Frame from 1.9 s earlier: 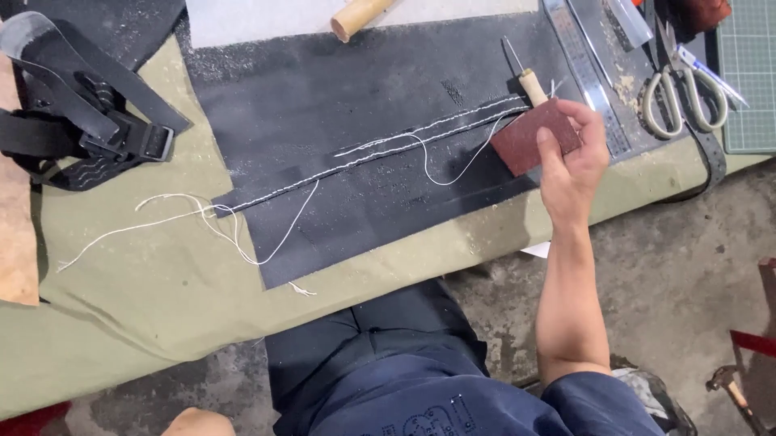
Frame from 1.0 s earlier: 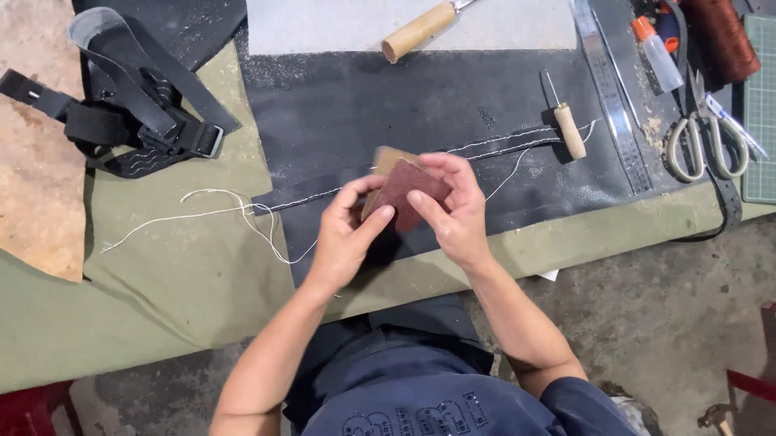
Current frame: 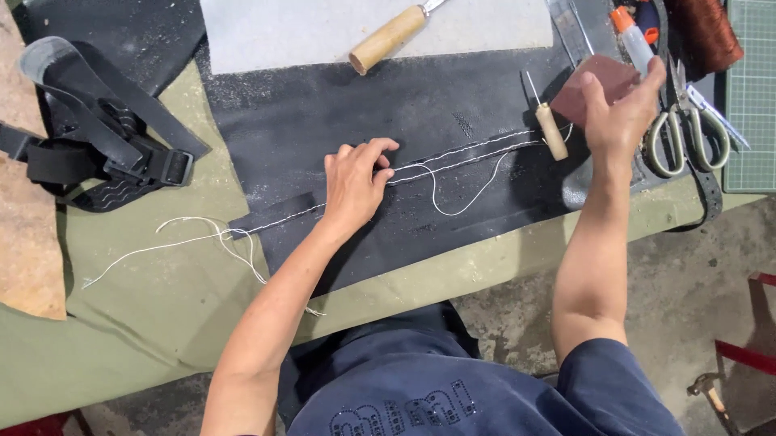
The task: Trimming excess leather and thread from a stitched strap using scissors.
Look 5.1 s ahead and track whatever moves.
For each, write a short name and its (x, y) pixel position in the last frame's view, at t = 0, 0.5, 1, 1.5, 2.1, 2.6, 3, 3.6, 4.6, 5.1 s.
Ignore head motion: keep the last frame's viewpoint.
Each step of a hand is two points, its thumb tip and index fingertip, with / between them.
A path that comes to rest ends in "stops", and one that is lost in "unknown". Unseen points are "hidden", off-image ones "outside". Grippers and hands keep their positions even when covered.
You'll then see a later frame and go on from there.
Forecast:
small wooden-handled awl: (548, 124) (553, 117) (593, 144) (434, 198) (411, 197) (373, 175) (338, 182) (406, 170) (398, 192) (398, 192)
stitched leather strap with white threads: (398, 173) (398, 169) (407, 205) (403, 207) (373, 213) (319, 186) (295, 187) (110, 142) (307, 159) (301, 162)
large metal scissors: (683, 115) (683, 115) (683, 115) (683, 115) (683, 115) (683, 115) (683, 115) (683, 115) (677, 111) (707, 115)
left hand: (385, 170)/(393, 150) (387, 162)/(390, 154) (351, 276)/(360, 262) (388, 221)/(389, 188) (305, 247)/(323, 224) unknown
right hand: (586, 76)/(642, 61) (546, 126)/(557, 124) (570, 136)/(577, 150) (428, 201)/(424, 184) (404, 203)/(413, 203) (361, 193)/(376, 200) (326, 196)/(331, 189) (407, 177)/(413, 166) (669, 116)/(700, 114) (694, 117)/(703, 117)

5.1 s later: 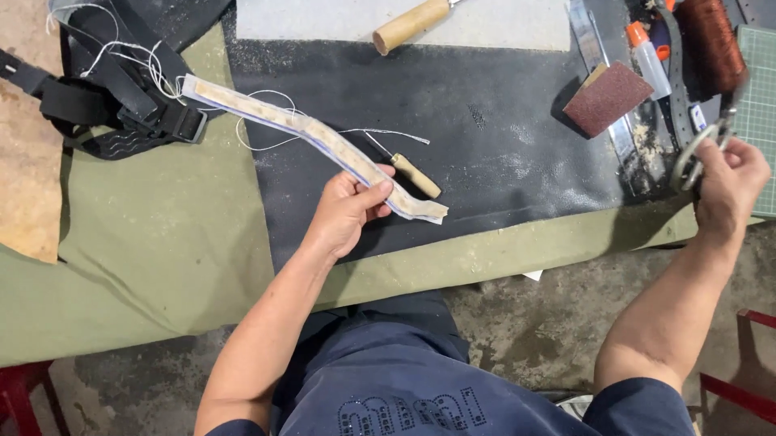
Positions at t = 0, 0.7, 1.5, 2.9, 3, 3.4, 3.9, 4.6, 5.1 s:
stitched leather strap with white threads: (318, 133) (307, 100) (236, 105) (288, 56) (288, 57) (307, 84) (302, 92) (304, 86) (290, 73)
large metal scissors: (713, 136) (448, 219) (378, 245) (374, 211) (375, 212) (377, 230) (385, 238) (402, 245) (413, 256)
left hand: (390, 183)/(392, 170) (353, 140)/(363, 120) (318, 172)/(312, 142) (328, 123)/(329, 119) (329, 127)/(329, 122) (331, 144)/(346, 143) (342, 171)/(332, 126) (347, 167)/(333, 115) (358, 183)/(306, 86)
right hand: (699, 138)/(708, 139) (436, 242)/(441, 214) (389, 247)/(378, 238) (365, 225)/(380, 228) (366, 226)/(381, 229) (375, 239)/(379, 233) (378, 249)/(384, 238) (392, 251)/(396, 243) (412, 267)/(403, 257)

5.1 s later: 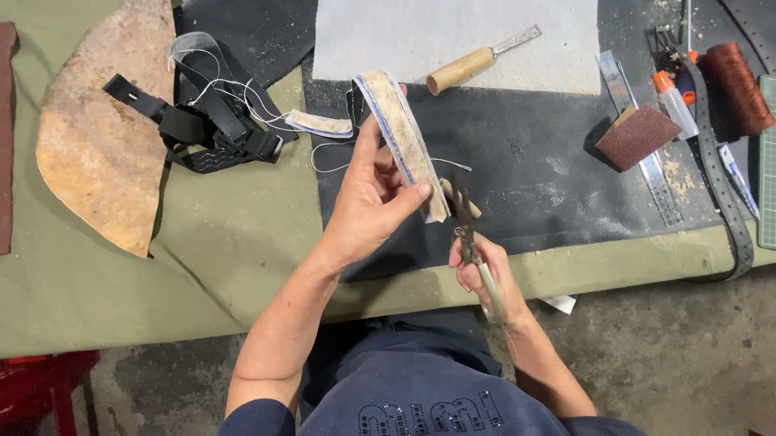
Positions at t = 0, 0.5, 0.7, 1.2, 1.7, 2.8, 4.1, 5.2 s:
stitched leather strap with white threads: (381, 94) (388, 103) (389, 105) (398, 106) (397, 107) (391, 83) (385, 51) (386, 57)
large metal scissors: (472, 248) (467, 255) (468, 257) (467, 252) (467, 253) (452, 218) (442, 174) (444, 181)
left hand: (425, 185)/(391, 105) (430, 197)/(399, 113) (433, 199)/(400, 112) (440, 200)/(407, 116) (436, 201)/(406, 121) (429, 156)/(405, 86) (424, 131)/(401, 59) (417, 105)/(410, 70)
right hand: (463, 266)/(449, 263) (448, 262)/(452, 270) (450, 265)/(455, 274) (455, 263)/(451, 264) (449, 261)/(453, 269) (436, 217)/(433, 223) (425, 182)/(424, 183) (431, 191)/(426, 191)

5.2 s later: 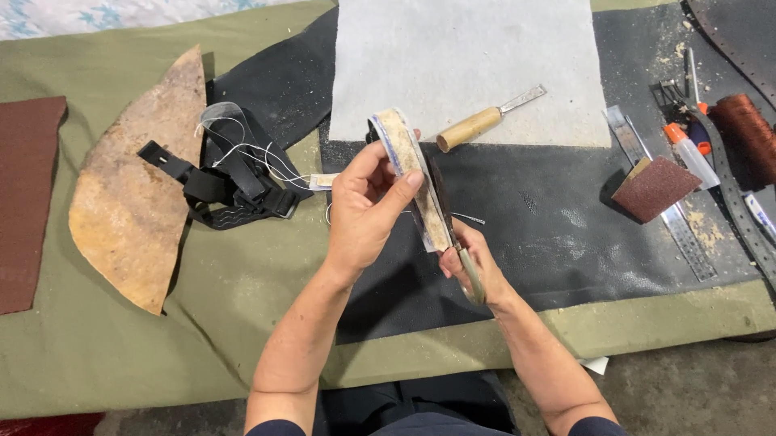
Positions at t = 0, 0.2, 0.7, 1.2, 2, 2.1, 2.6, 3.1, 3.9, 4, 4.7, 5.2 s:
stitched leather strap with white threads: (393, 127) (386, 127) (366, 160) (369, 167) (376, 174) (379, 176) (379, 177) (298, 174) (397, 230) (402, 236) (383, 191) (383, 193)
large metal scissors: (455, 239) (449, 239) (427, 253) (423, 254) (427, 257) (427, 257) (426, 258) (435, 242) (457, 261) (454, 267) (449, 264) (443, 258)
left hand: (424, 171)/(417, 138) (415, 173)/(408, 141) (388, 196)/(372, 167) (385, 203)/(368, 173) (391, 207)/(377, 176) (392, 208)/(376, 178) (393, 209)/(376, 178) (338, 199)/(286, 149) (426, 274)/(411, 222) (419, 259)/(405, 216) (353, 154)/(333, 135) (396, 230)/(385, 200)
right hand: (441, 249)/(437, 247) (436, 248)/(428, 251) (409, 255)/(413, 266) (407, 256)/(412, 267) (411, 266)/(409, 275) (411, 261)/(412, 274) (410, 260)/(420, 274) (421, 258)/(418, 254) (432, 287)/(432, 265) (419, 296)/(431, 270) (411, 291)/(423, 272) (418, 282)/(423, 268)

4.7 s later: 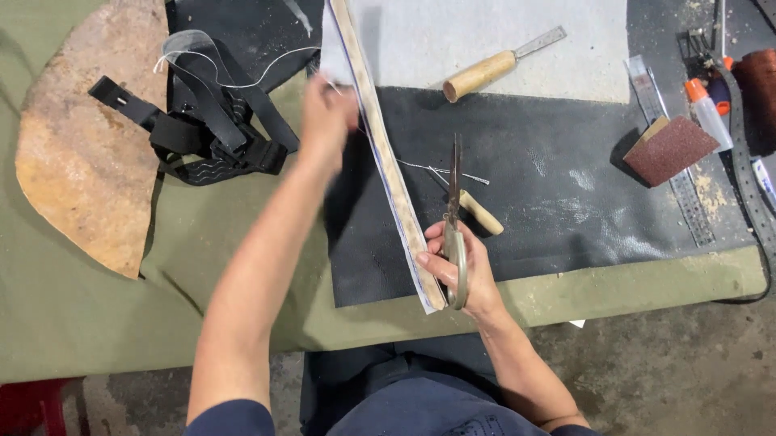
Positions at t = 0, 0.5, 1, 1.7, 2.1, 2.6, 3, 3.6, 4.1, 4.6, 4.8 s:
stitched leather strap with white threads: (382, 145) (380, 147) (370, 148) (369, 156) (366, 158) (361, 158) (370, 169) (372, 174) (365, 179) (384, 200) (369, 197)
large metal scissors: (453, 226) (446, 220) (435, 224) (423, 239) (423, 242) (428, 239) (425, 239) (419, 235) (432, 241) (442, 234) (440, 264)
left hand: (348, 101)/(323, 77) (395, 188)/(383, 155) (391, 192)/(366, 134) (388, 191)/(349, 131) (387, 194)/(349, 134) (368, 180)/(356, 142) (382, 193)/(356, 139) (384, 197)/(361, 145) (363, 179)/(360, 151) (386, 186)/(381, 147) (359, 147)/(358, 117)
right hand: (413, 255)/(425, 235) (420, 246)/(424, 230) (431, 233)/(417, 241) (416, 244)/(412, 256) (411, 248)/(421, 262) (417, 250)/(421, 259) (414, 253)/(415, 255) (405, 247)/(411, 257) (417, 258)/(415, 254) (406, 258)/(416, 237) (403, 292)/(413, 274)

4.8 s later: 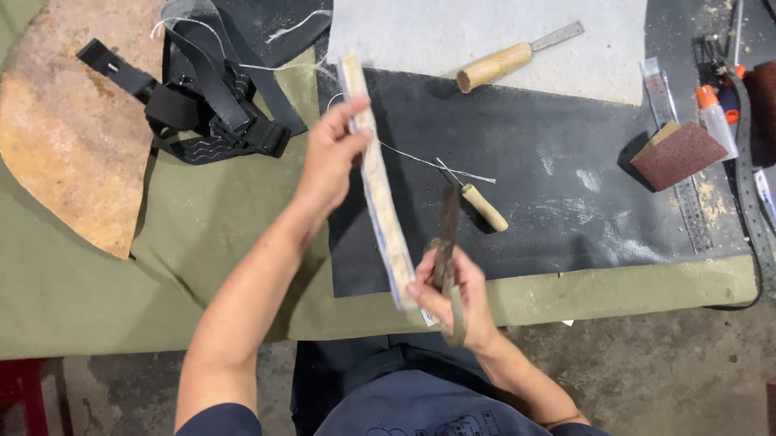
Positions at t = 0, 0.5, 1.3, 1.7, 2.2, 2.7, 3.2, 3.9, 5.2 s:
stitched leather strap with white threads: (377, 188) (330, 259) (340, 299) (334, 302) (349, 290) (350, 316) (360, 315) (337, 332) (342, 329)
large metal scissors: (446, 260) (494, 216) (532, 201) (534, 231) (483, 301) (532, 244) (495, 244) (536, 251) (489, 312)
left hand: (369, 134)/(369, 103) (388, 195)/(389, 128) (407, 236)/(423, 187) (392, 222)/(408, 179) (385, 214)/(401, 173) (428, 237)/(432, 244) (449, 237)/(443, 232) (439, 244)/(437, 239) (449, 256)/(449, 220)
right hand: (408, 287)/(418, 269) (425, 243)/(447, 224) (467, 209)/(488, 201) (477, 231)/(488, 226) (453, 293)/(463, 286) (464, 243)/(486, 235) (452, 258)/(462, 247) (479, 257)/(488, 244) (492, 343)/(464, 318)

